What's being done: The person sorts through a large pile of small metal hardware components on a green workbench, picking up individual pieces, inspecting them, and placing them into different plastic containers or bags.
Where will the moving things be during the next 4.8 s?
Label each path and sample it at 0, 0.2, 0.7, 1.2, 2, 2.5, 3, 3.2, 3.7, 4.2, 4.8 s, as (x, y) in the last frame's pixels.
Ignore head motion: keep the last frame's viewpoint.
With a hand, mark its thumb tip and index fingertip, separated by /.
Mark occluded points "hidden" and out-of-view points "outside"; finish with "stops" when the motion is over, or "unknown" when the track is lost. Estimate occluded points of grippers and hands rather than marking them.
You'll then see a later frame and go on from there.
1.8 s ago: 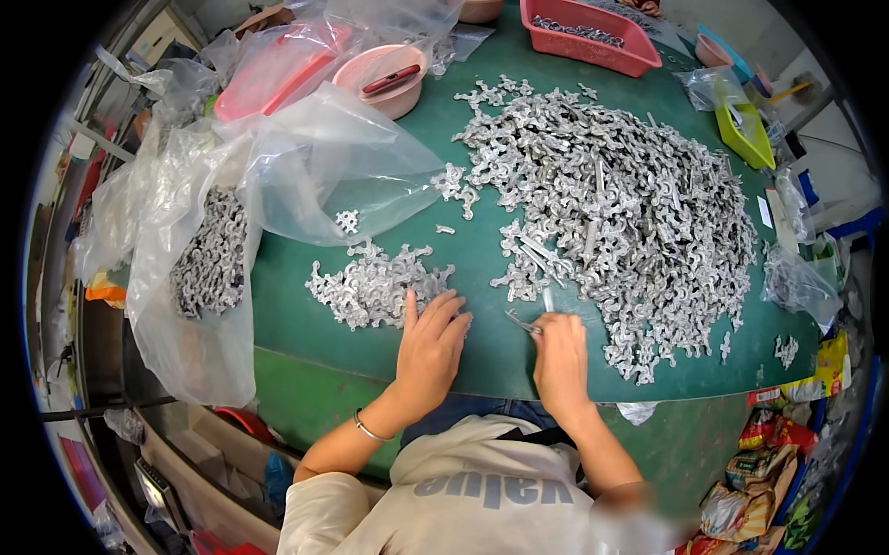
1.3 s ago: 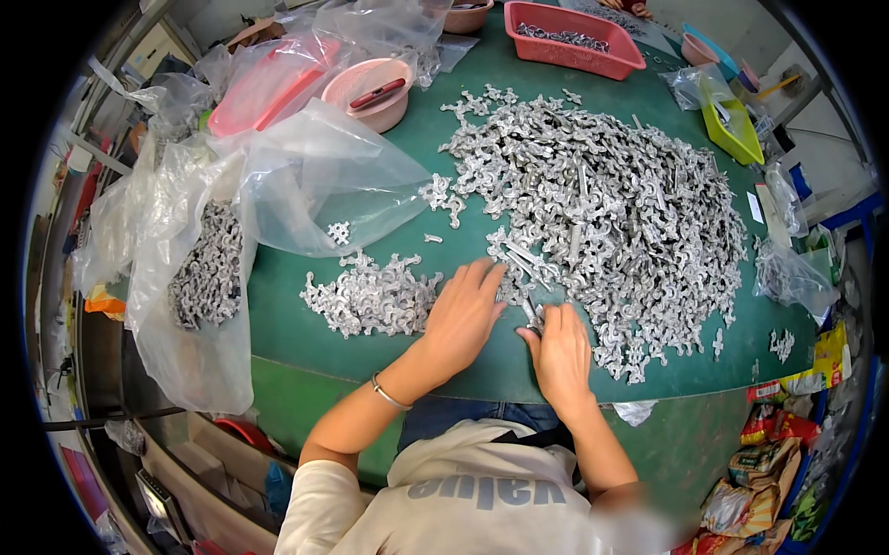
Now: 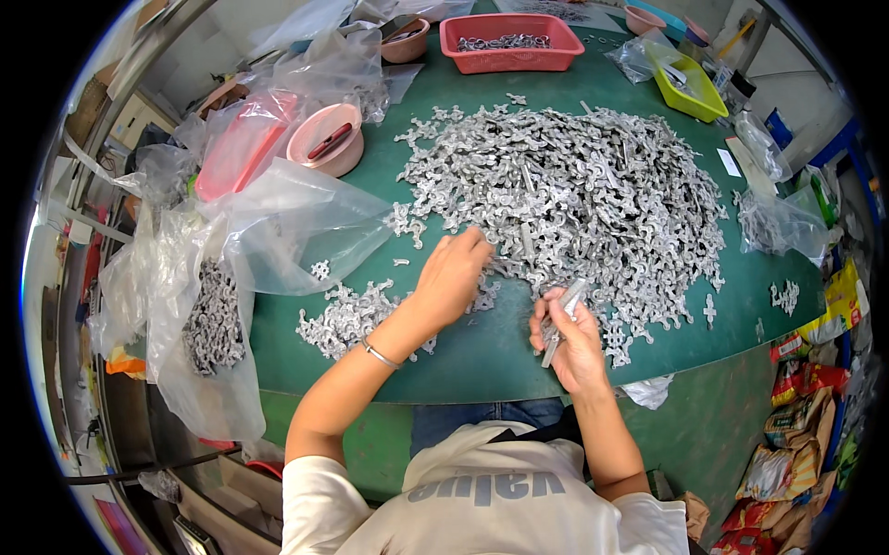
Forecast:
bunch of thin metal strips: (563, 318) (558, 320) (602, 323) (638, 312) (776, 300) (808, 250) hidden hidden hidden hidden hidden
silver cross-shaped metal piece: hidden hidden hidden hidden hidden hidden hidden hidden hidden (639, 340) (638, 381)
left hand: (480, 261)/(488, 254) (499, 264)/(507, 252) (567, 335)/(579, 298) (523, 242)/(521, 237) (572, 287)/(585, 278) (500, 358)/(513, 351) (493, 357)/(504, 351) (498, 357)/(509, 351) (565, 367)/(583, 350) (598, 365)/(616, 345) (618, 384)/(635, 361)
right hand: (558, 301)/(550, 299) (551, 300)/(546, 297) (629, 289)/(623, 293) (650, 272)/(651, 281) (801, 273)/(796, 275) (807, 234)/(802, 239) (792, 232)/(792, 230) (791, 231)/(794, 208) (798, 240)/(798, 236) (651, 352)/(656, 344) (638, 397)/(650, 378)

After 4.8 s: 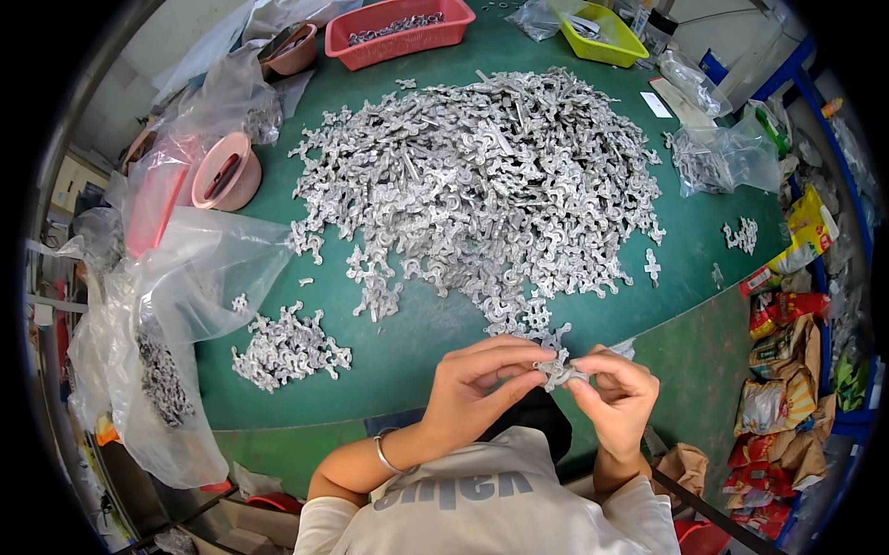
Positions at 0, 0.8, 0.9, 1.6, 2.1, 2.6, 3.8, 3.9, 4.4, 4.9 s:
silver cross-shaped metal piece: (560, 370) (561, 380) (564, 379) (553, 382) (553, 381) (318, 317) hidden hidden hidden hidden
silver cross-shaped metal piece: (554, 337) (554, 337) (554, 337) (554, 337) (554, 337) (554, 337) (526, 376) (527, 375) (527, 372) (329, 333)
left hand: (533, 378)/(548, 350) (535, 381)/(552, 358) (537, 380)/(554, 358) (528, 381)/(538, 364) (524, 377)/(540, 363) (313, 336)/(317, 322) (492, 376)/(506, 366) (494, 371)/(506, 362) (495, 362)/(507, 366) (339, 342)/(336, 335)
right hand: (567, 385)/(576, 363) (562, 398)/(579, 377) (567, 391)/(584, 374) (563, 398)/(570, 393) (563, 395)/(571, 394) (553, 357)/(567, 325) (541, 377)/(542, 368) (544, 374)/(540, 373) (555, 367)/(551, 382) (542, 341)/(548, 324)

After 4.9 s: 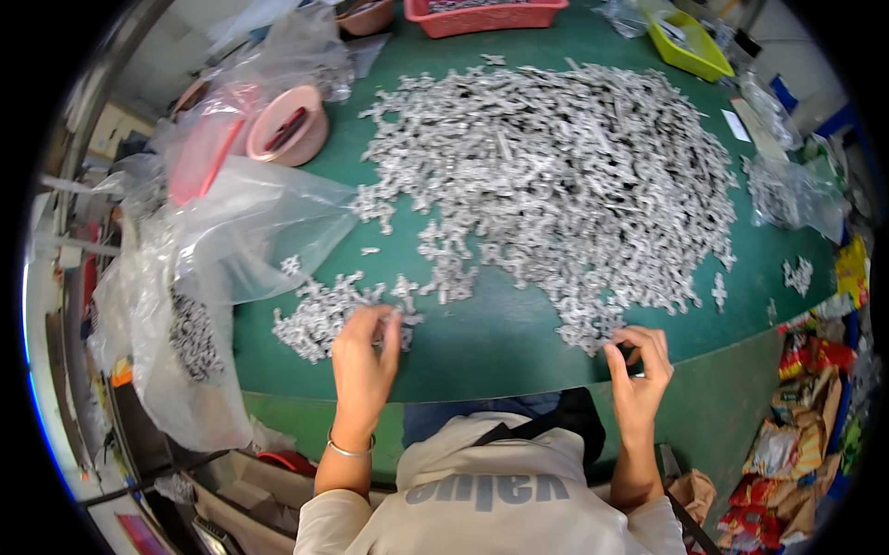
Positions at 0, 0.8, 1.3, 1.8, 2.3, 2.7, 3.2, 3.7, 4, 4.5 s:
small metal fragment: (369, 251) (369, 251) (414, 293) (470, 343) (480, 327) hidden hidden hidden hidden hidden
left hand: (398, 324)/(396, 316) (378, 311)/(377, 282) (376, 273)/(376, 253) (460, 332)/(477, 326) (460, 294)/(481, 295) (492, 11)/(483, 26) (522, 355)/(539, 324) (503, 365)/(511, 332) (538, 368)/(554, 345) (528, 362)/(541, 340)
right hand: (608, 350)/(618, 334) (458, 318)/(452, 299) (481, 331)/(490, 312) (525, 317)/(526, 314) (560, 324)/(558, 318) (584, 316)/(584, 312) (566, 359)/(599, 318) (613, 304)/(624, 285) (603, 248)/(609, 228) (659, 272)/(664, 276)

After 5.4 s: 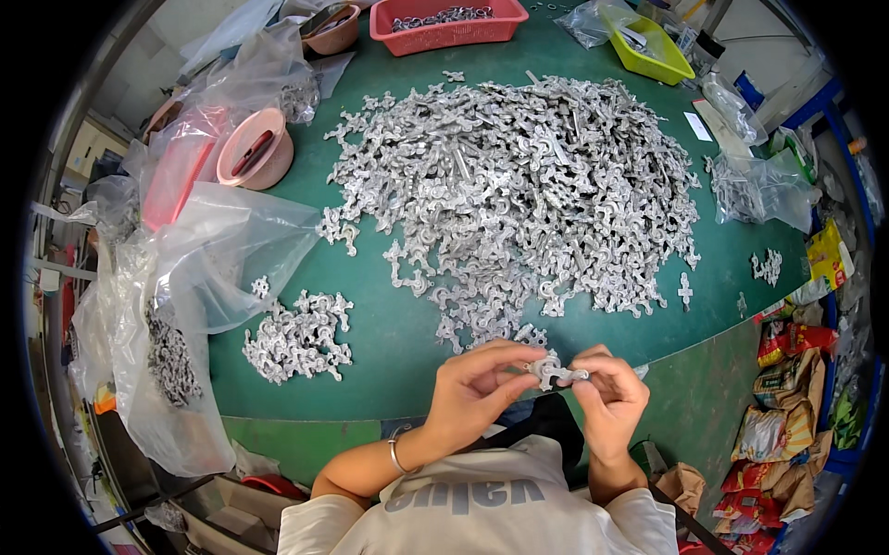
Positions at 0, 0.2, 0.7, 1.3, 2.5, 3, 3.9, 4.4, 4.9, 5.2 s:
silver cross-shaped metal piece: (554, 370) (556, 373) (531, 367) hidden hidden hidden hidden hidden hidden hidden
silver cross-shaped metal piece: (554, 298) (554, 298) (554, 298) (550, 306) (541, 374) (396, 331) hidden hidden hidden hidden
silver cross-shaped metal piece: hidden hidden hidden (536, 362) (536, 362) (536, 362) (535, 378) (538, 391) stops
left hand: (530, 381)/(540, 349) (531, 384)/(543, 353) (495, 355)/(503, 356) (385, 340)/(383, 321) (521, 396)/(529, 365) (391, 349)/(389, 335) (506, 385)/(515, 369) (508, 398)/(514, 383) (510, 399)/(518, 404) (509, 401)/(518, 406)
right hand: (567, 383)/(575, 361) (565, 388)/(575, 368) (576, 359)/(572, 360) (569, 322)/(572, 312) (567, 356)/(558, 369) (554, 362)/(565, 346) (549, 385)/(550, 363) (552, 398)/(554, 382) (564, 384)/(560, 390) (565, 384)/(559, 391)

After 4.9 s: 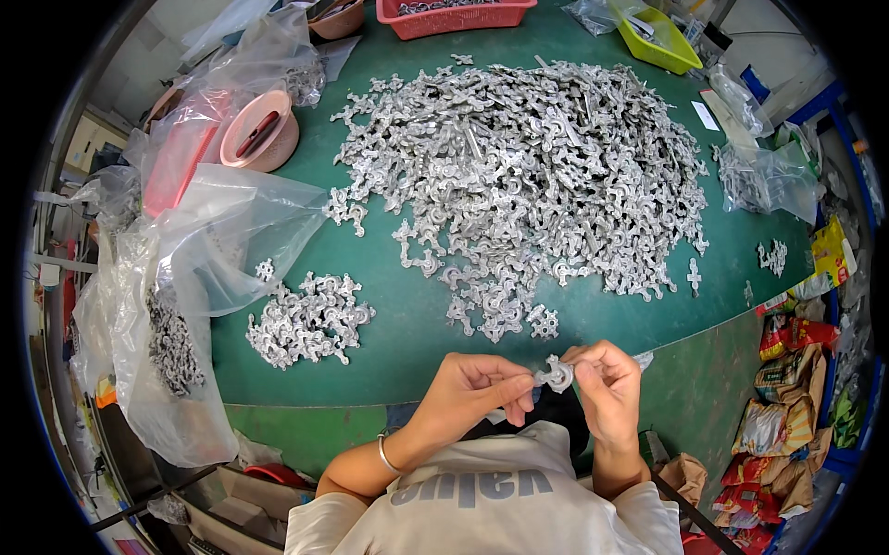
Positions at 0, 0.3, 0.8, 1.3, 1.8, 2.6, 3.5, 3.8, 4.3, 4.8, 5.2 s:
silver cross-shaped metal piece: (556, 375) (555, 375) (565, 400) (567, 407) (580, 415) (610, 430) (606, 437) (586, 385) (583, 396) (581, 401) (580, 403)
left hand: (525, 380)/(532, 386) (524, 382)/(532, 388) (547, 435)/(550, 420) (545, 445)/(556, 422) (561, 456)/(573, 434) (599, 469)/(590, 447) (584, 433)/(587, 460) (560, 402)/(576, 414) (553, 409)/(573, 382) (552, 414)/(569, 391) (553, 412)/(568, 392)
right hand: (579, 366)/(574, 371) (580, 365)/(574, 373) (580, 373)/(570, 381) (581, 373)/(572, 390) (593, 378)/(586, 396) (627, 390)/(612, 409) (622, 393)/(595, 399) (580, 423)/(604, 383) (587, 417)/(603, 395) (590, 419)/(602, 398) (588, 427)/(600, 409)

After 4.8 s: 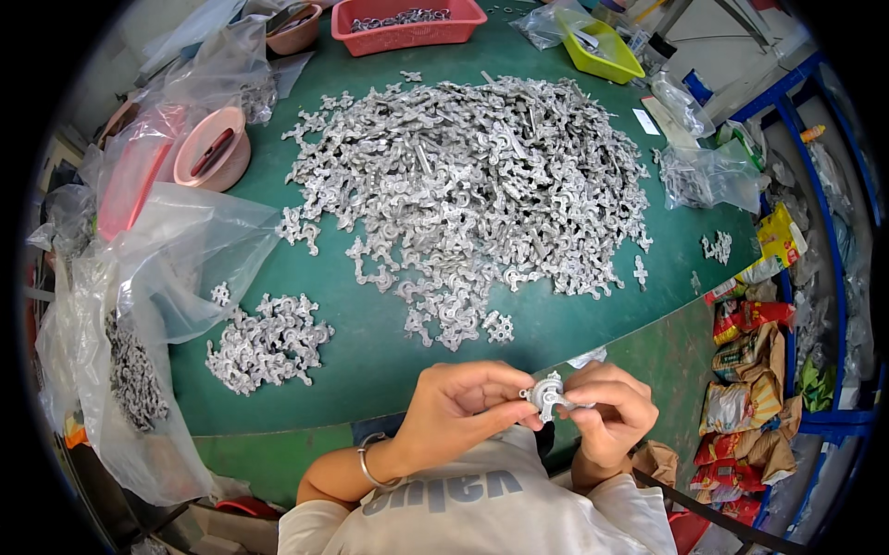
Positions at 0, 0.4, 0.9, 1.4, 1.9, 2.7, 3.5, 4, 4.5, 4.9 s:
silver cross-shaped metal piece: (547, 395) (546, 397) (547, 396) (364, 333) hidden hidden hidden hidden hidden hidden
silver cross-shaped metal piece: (497, 326) (497, 326) (497, 326) (497, 326) (514, 316) hidden hidden hidden hidden hidden
silver cross-shaped metal piece: hidden hidden hidden hidden hidden hidden (458, 332) (487, 347) (495, 367) (496, 370)
left hand: (523, 409)/(536, 386) (524, 408)/(535, 387) (522, 405)/(534, 386) (359, 351)/(356, 342) (342, 347)/(329, 323) (199, 286)/(198, 274) (437, 358)/(437, 326) (463, 367)/(470, 341) (463, 374)/(474, 368) (459, 373)/(470, 383)
right hand: (559, 409)/(568, 389) (559, 417)/(568, 399) (555, 416)/(566, 398) (512, 340)/(516, 315) (512, 315)/(519, 300) (491, 339)/(486, 329) (489, 330)/(497, 310) (492, 365)/(502, 335) (515, 365)/(514, 359) (522, 357)/(514, 359)

